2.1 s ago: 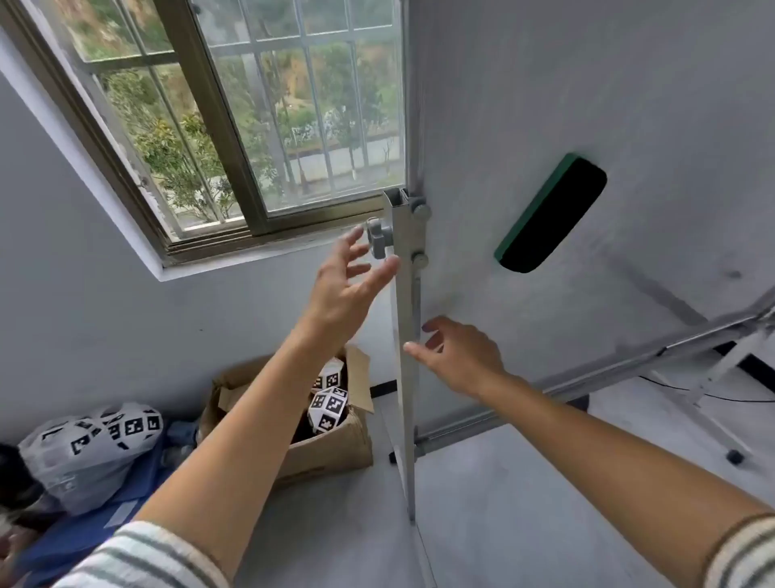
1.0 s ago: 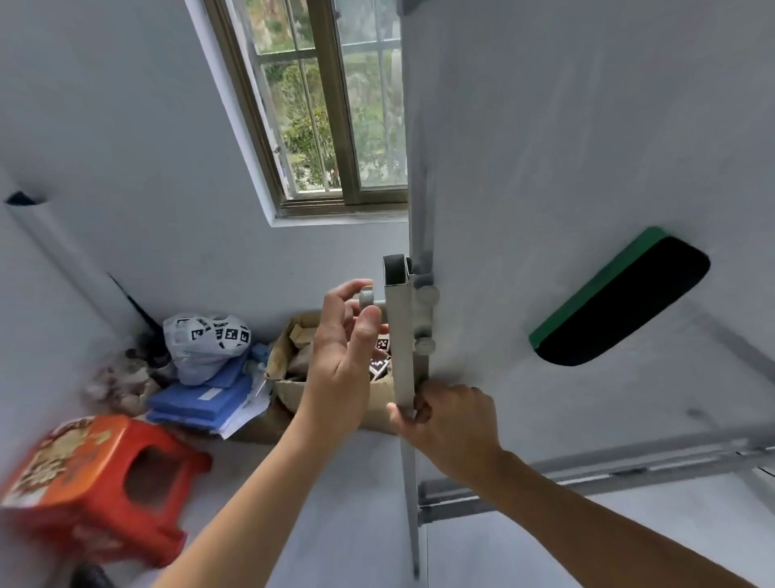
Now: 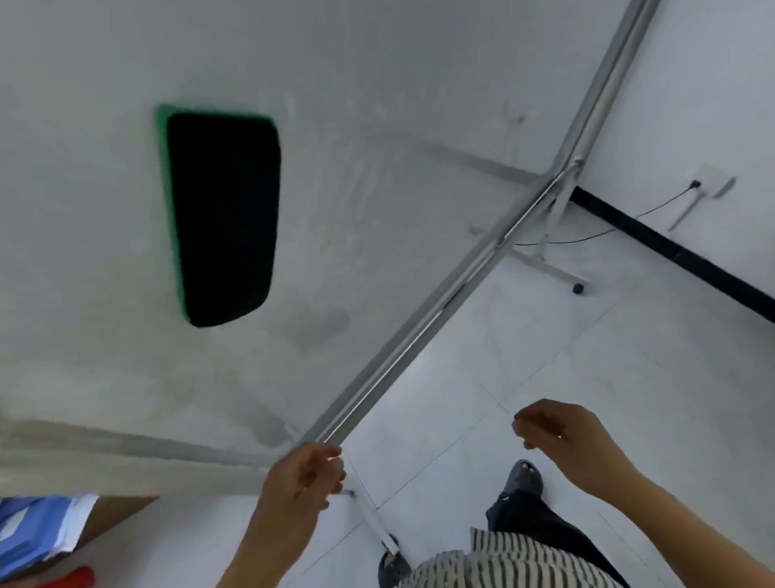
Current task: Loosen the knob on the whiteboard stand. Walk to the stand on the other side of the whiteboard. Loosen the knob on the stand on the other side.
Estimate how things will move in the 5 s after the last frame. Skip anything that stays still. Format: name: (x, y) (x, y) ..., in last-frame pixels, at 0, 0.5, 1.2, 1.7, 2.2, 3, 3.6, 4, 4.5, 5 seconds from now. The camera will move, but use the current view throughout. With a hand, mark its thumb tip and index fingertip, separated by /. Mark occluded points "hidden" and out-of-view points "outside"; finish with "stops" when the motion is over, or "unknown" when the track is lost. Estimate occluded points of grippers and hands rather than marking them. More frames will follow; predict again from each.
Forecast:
whiteboard on wheeled stand: (327, 194) (327, 194) (327, 194) (327, 194) (405, 46) (452, 42) (512, 58) (596, 38) (717, 43) outside
left hand: (338, 467)/(344, 460) (576, 259)/(584, 255) (692, 84)/(686, 89) outside outside outside outside outside outside outside
right hand: (515, 429)/(516, 433) (764, 305)/(760, 308) outside outside (663, 0)/outside (693, 18)/(676, 16) outside outside outside outside

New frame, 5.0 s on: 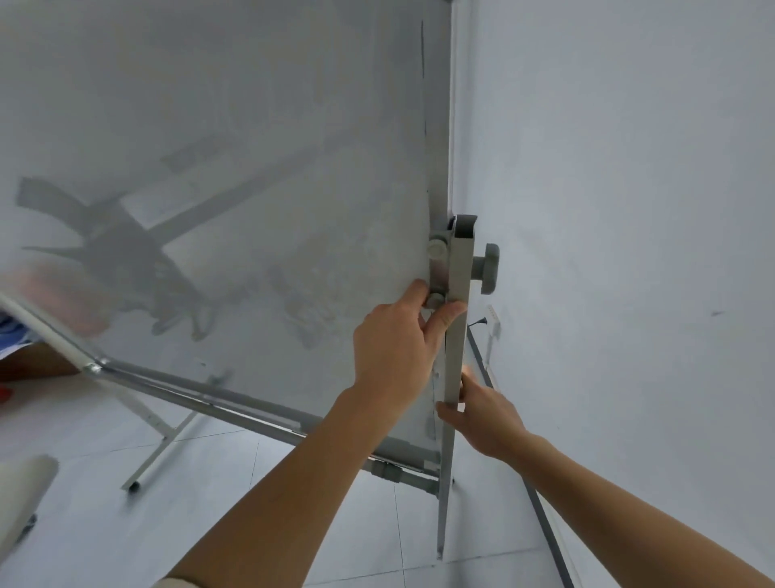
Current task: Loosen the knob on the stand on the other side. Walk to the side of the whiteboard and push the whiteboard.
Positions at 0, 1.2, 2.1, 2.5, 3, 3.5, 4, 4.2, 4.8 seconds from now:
whiteboard on wheeled stand: (230, 206) (355, 367) (401, 477) (401, 477) (401, 477) (401, 477) (57, 345) (56, 326) (220, 290)
right hand: (436, 399)/(448, 380) outside unknown

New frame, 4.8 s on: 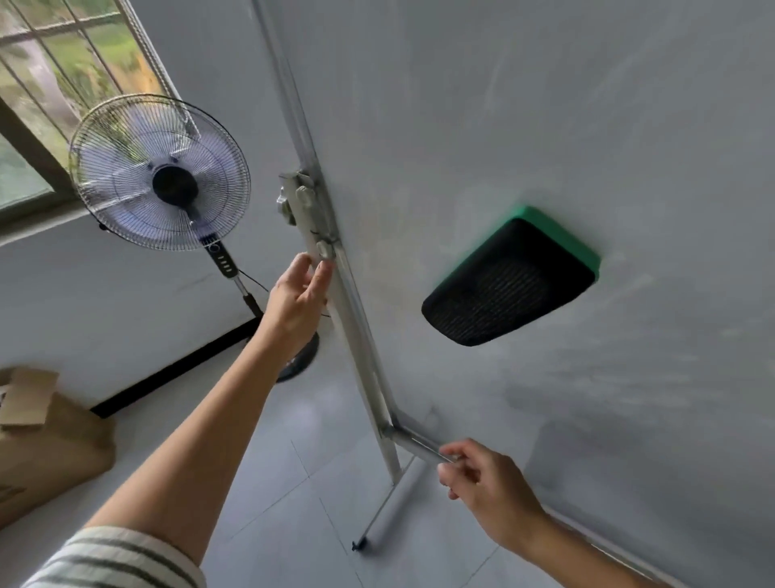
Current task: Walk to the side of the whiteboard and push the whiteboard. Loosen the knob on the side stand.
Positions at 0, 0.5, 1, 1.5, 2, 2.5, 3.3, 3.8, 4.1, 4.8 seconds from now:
whiteboard on wheeled stand: (557, 255) (555, 195) (611, 151) (506, 66) (556, 136) (734, 185) hidden hidden hidden hidden
left hand: (330, 259)/(322, 283) (423, 204)/(427, 200) (446, 197)/(457, 194) (408, 136)/(463, 122) (437, 143)/(488, 99) (552, 176)/(608, 160) unknown
right hand: (438, 467)/(439, 462) (471, 396)/(470, 388) (462, 366)/(470, 361) (416, 267)/(436, 271) (439, 261)/(440, 283) (511, 308)/(512, 331) outside unknown

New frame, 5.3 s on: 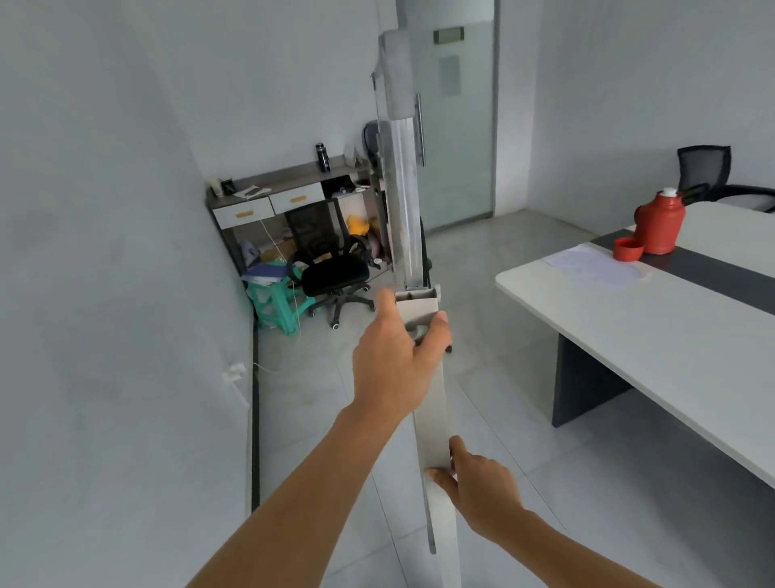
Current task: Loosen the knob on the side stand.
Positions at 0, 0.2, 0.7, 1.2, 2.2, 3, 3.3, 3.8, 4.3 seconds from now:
whiteboard on wheeled stand: (407, 249) (390, 218) (374, 172) (376, 148) (389, 128) (414, 118) (418, 115) (419, 115) (472, 163)
left hand: (445, 311)/(415, 309) (413, 256)/(392, 254) (379, 196)/(368, 199) (375, 167)/(369, 169) (381, 139)/(380, 139) (405, 125)/(406, 125) (408, 122)/(410, 123) (407, 118)/(409, 120) (405, 127)/(405, 128)
right hand: (425, 465)/(446, 454) (403, 392)/(421, 388) (380, 300)/(396, 301) (377, 249)/(387, 252) (382, 197)/(388, 200) (404, 174)/(410, 176) (408, 170)/(412, 170) (409, 163)/(414, 166) (421, 172)/(424, 174)

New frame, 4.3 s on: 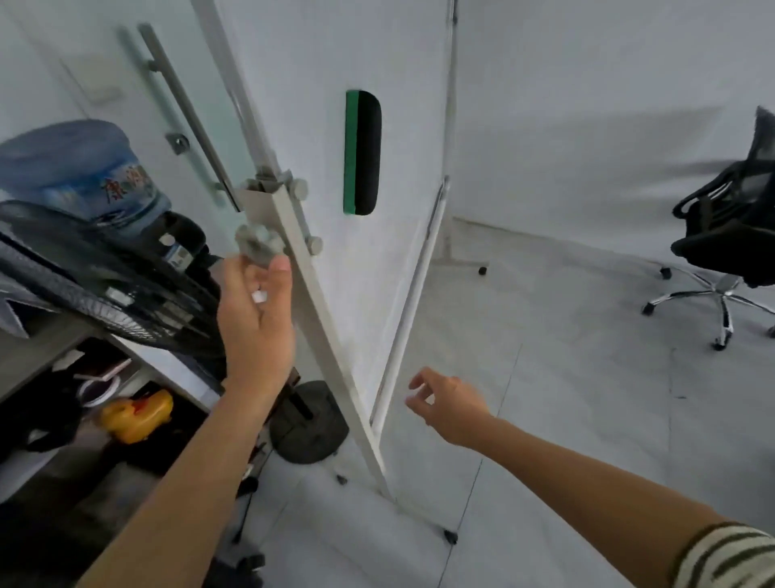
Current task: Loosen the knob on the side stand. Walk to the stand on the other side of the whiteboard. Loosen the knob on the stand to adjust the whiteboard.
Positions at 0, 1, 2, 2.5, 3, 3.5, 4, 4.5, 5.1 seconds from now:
whiteboard on wheeled stand: (357, 194) (357, 194) (357, 194) (357, 194) (301, 153) (335, 143) (374, 134) (378, 132) (346, 139)
left hand: (284, 264)/(281, 262) (560, 257)/(564, 256) (504, 119)/(505, 118) (470, 40)/(468, 42) (463, 14)/(462, 20) (506, 16)/(511, 19) (574, 13)/(579, 15) (582, 12)/(587, 14) (543, 15)/(541, 23)
right hand: (407, 397)/(413, 391) (684, 275)/(687, 273) (558, 129)/(560, 125) (478, 79)/(472, 80) (455, 81)/(444, 81) (499, 80)/(488, 77) (559, 80)/(546, 77) (567, 79)/(555, 76) (532, 81)/(521, 82)

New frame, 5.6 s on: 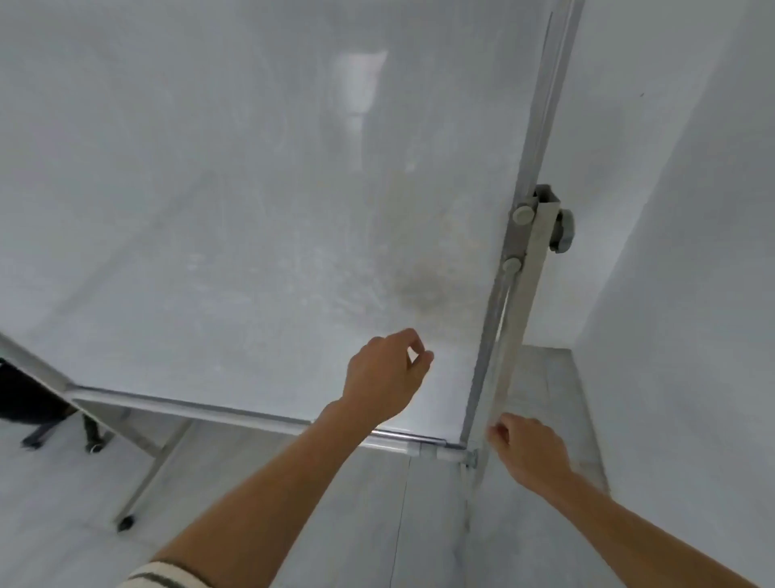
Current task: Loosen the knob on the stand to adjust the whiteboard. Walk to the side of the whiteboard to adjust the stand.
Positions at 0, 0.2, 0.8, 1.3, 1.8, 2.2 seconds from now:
whiteboard on wheeled stand: (266, 218) (266, 218) (266, 218) (266, 218) (266, 218) outside
left hand: (431, 347)/(423, 355) (315, 476)/(312, 480) outside outside outside outside
right hand: (490, 425)/(503, 443) (430, 501)/(430, 500) (106, 559)/(91, 556) outside outside outside

